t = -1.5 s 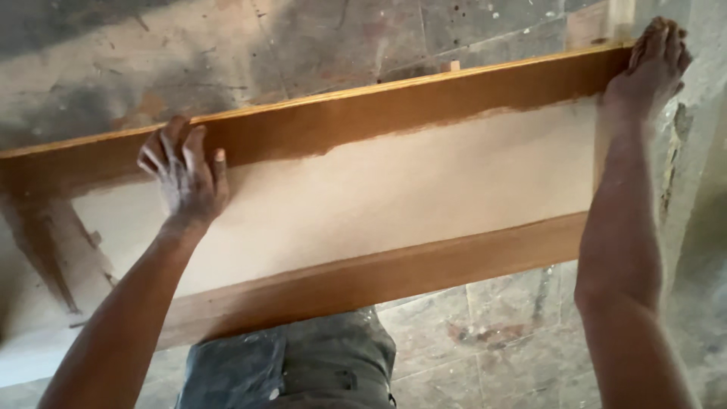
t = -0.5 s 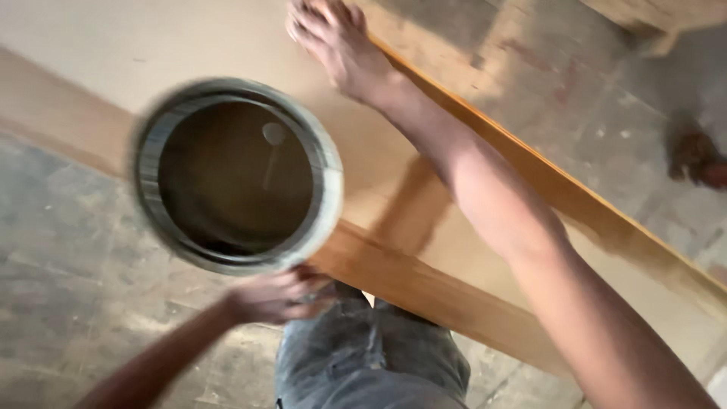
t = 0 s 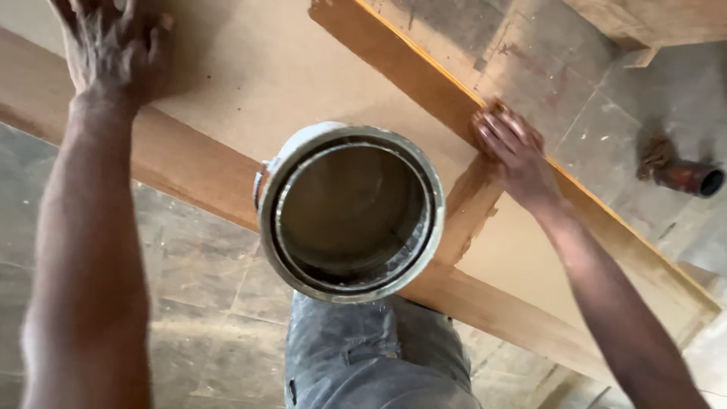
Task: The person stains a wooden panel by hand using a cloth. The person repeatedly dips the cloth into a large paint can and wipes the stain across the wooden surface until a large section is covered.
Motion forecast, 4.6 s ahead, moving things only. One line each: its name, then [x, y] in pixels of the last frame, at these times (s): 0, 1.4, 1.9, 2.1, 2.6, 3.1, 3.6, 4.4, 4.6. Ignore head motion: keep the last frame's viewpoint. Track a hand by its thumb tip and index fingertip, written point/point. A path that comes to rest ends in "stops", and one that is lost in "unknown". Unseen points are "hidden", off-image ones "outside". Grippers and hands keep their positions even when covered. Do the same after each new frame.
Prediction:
stain-soaked striped cloth: [498, 123] outside outside outside outside [424, 57] [621, 217] [431, 241] [472, 182]
large metal paint can: [349, 211] [349, 211] [349, 211] [349, 211] [349, 211] [349, 211] [349, 211] [378, 180] [451, 181]
left hand: [153, 31]/outside outside outside outside outside outside [261, 40]/[288, 46] [309, 121]/[329, 125] [387, 123]/[395, 125]
right hand: [500, 156]/[476, 123] outside outside outside unknown

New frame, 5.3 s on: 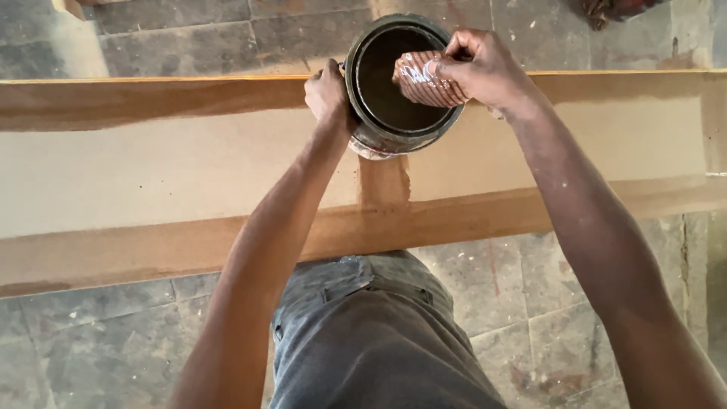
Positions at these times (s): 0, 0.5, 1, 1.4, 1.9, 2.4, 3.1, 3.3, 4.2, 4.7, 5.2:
stain-soaked striped cloth: [428, 78] [424, 95] [453, 108] [451, 90] [436, 72] [426, 49] [452, 71] [470, 69] [463, 56] [437, 47] [433, 73]
large metal paint can: [402, 86] [392, 90] [390, 95] [389, 93] [395, 90] [398, 67] [402, 66] [398, 66] [400, 65] [402, 63] [398, 69]
left hand: [331, 61]/[342, 75] [321, 66]/[336, 81] [315, 74]/[325, 82] [325, 105]/[324, 105] [358, 141]/[342, 124] [365, 109]/[356, 81] [360, 110]/[357, 92] [355, 118]/[354, 112] [356, 125]/[345, 104] [376, 102]/[363, 86] [378, 106]/[369, 104]
right hand: [432, 66]/[442, 64] [428, 74]/[424, 70] [459, 93]/[446, 100] [477, 70]/[443, 57] [440, 80]/[432, 37] [431, 67]/[419, 32] [485, 81]/[442, 69] [487, 87]/[464, 52] [496, 32]/[470, 15] [444, 66]/[432, 30] [464, 83]/[434, 60]

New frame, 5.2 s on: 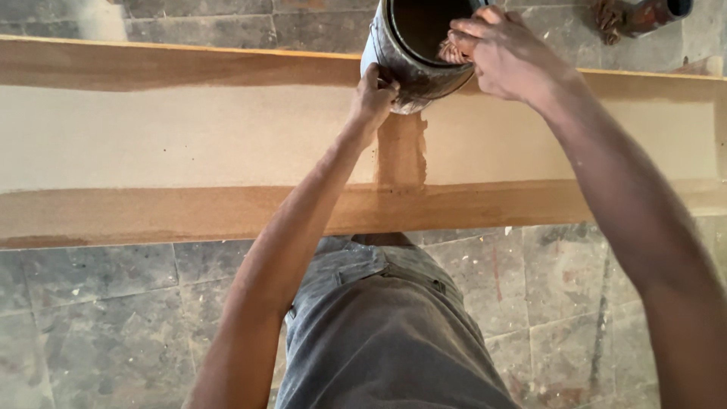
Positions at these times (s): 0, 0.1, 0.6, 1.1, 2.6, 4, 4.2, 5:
stain-soaked striped cloth: [457, 49] [464, 57] [447, 180] [374, 183] [625, 183] hidden hidden [483, 153]
large metal paint can: [420, 48] [418, 52] [404, 75] stops
left hand: [398, 84]/[389, 82] [380, 94]/[376, 86] [341, 138]/[342, 125] [349, 157]/[350, 134] [492, 151]/[498, 139] outside outside [345, 170]/[368, 149]
right hand: [486, 59]/[458, 36] [497, 77]/[469, 54] [450, 180]/[450, 165] [375, 217]/[367, 181] [613, 198]/[614, 177] unknown

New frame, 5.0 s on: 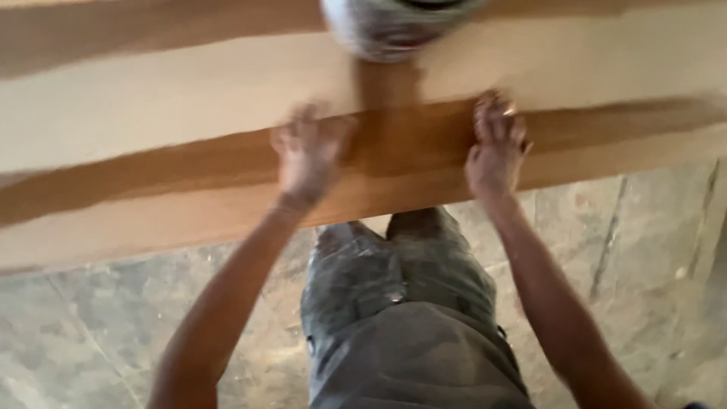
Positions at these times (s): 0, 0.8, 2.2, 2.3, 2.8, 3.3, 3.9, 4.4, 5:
stain-soaked striped cloth: [494, 110] outside outside outside outside [407, 80] [685, 42] outside outside
left hand: [325, 146]/[351, 121] [544, 174]/[567, 159] outside outside outside unknown
right hand: [480, 149]/[482, 103] outside outside outside outside [401, 119]/[390, 66] [660, 68]/[681, 26] outside outside

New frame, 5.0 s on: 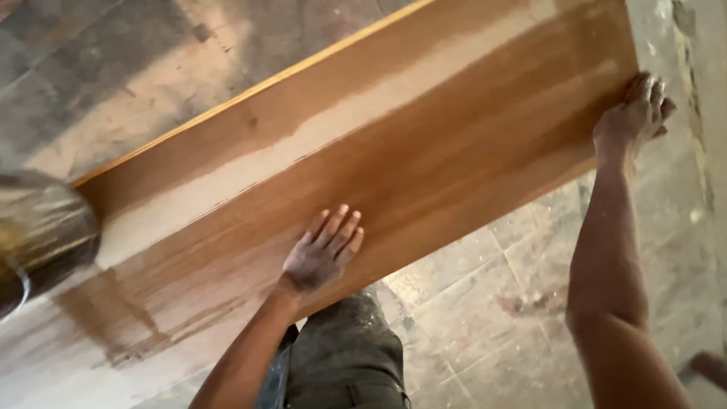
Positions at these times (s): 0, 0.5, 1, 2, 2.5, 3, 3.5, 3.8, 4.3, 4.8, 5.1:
stain-soaked striped cloth: [647, 95] [514, 59] [179, 227] outside outside [78, 282] [384, 142] [597, 37] [431, 92] [311, 148] [563, 18]
large metal paint can: [43, 241] [43, 241] [43, 241] [43, 241] [43, 241] [43, 241] [43, 241] [12, 229] [13, 226] outside outside
left hand: [346, 248]/[359, 226] [304, 294]/[310, 262] [13, 374]/outside outside outside unknown
right hand: [626, 108]/[643, 71] [521, 63]/[514, 36] [200, 258]/[156, 230] outside outside [113, 307]/[61, 280] [382, 176]/[371, 132] [575, 86]/[591, 22] [426, 105]/[431, 71] [330, 152]/[307, 138] [548, 54]/[552, 2]

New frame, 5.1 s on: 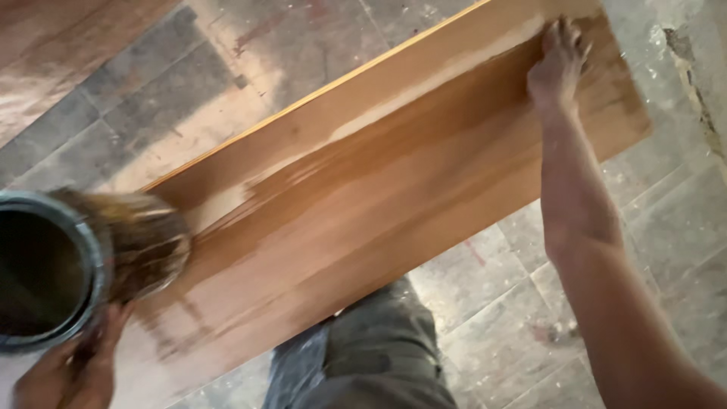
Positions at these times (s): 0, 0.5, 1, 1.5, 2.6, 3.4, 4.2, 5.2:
stain-soaked striped cloth: [563, 39] [647, 122] outside hidden outside [704, 122] outside [160, 271]
large metal paint can: [82, 261] [218, 193] [516, 137] [585, 113] [593, 94] [596, 97] [632, 93] [632, 93]
left hand: [66, 322]/[69, 297] [226, 264]/[219, 229] [521, 169]/[513, 161] [607, 158]/[593, 152] [599, 171]/[584, 159] [581, 176]/[559, 153] [387, 209]/[380, 192] [77, 304]/[67, 296]
right hand: [554, 69]/[552, 27] [617, 128]/[643, 109] outside [619, 125]/[615, 117] outside [692, 129]/[684, 111] [714, 185]/[695, 129] [181, 284]/[145, 255]

